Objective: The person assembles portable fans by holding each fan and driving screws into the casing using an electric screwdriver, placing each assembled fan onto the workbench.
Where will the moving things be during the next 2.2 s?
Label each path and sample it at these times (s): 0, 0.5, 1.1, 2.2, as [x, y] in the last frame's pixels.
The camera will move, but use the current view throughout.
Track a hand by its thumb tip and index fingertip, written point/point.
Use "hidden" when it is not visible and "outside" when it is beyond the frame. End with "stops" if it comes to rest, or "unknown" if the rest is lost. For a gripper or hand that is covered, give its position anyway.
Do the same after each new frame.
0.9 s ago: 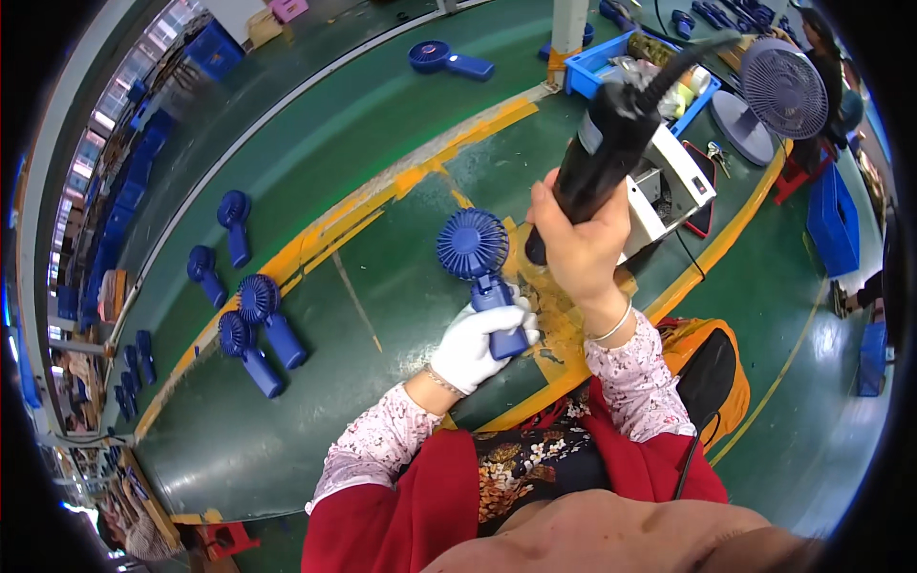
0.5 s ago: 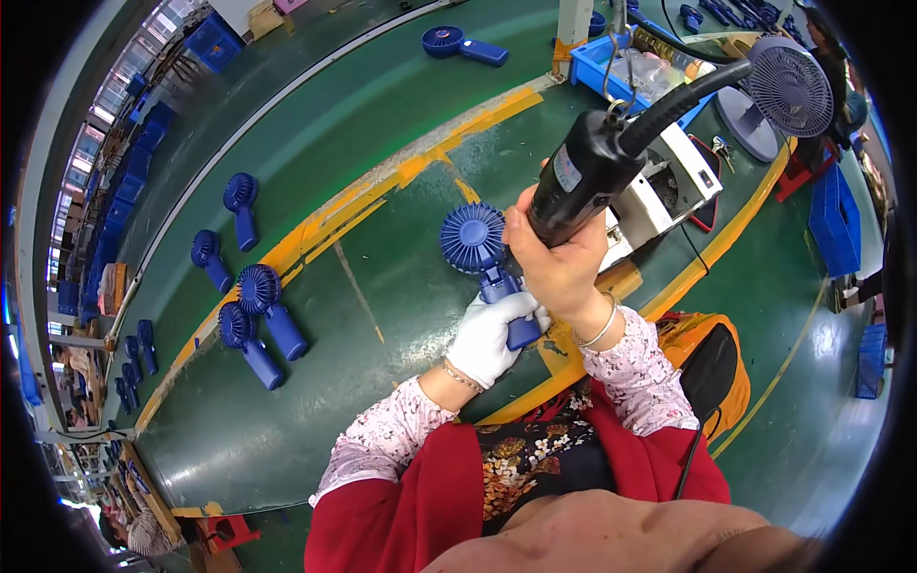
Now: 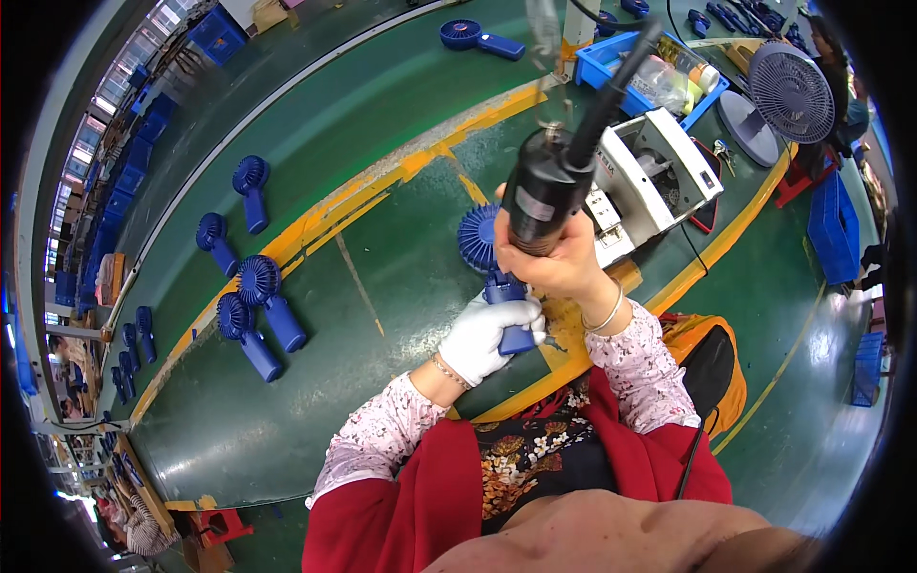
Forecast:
blue handheld fan: [499, 276] [495, 266] [500, 272] [350, 146]
black electric screwdriver: [542, 203] [608, 147] [546, 201] [603, 171]
left hand: [531, 303]/[532, 297] [521, 294]/[528, 282] [539, 302]/[539, 288] [357, 159]/[360, 156]
right hand: [499, 250]/[502, 186] [554, 165]/[596, 136] [492, 229]/[520, 181] [547, 182]/[589, 148]

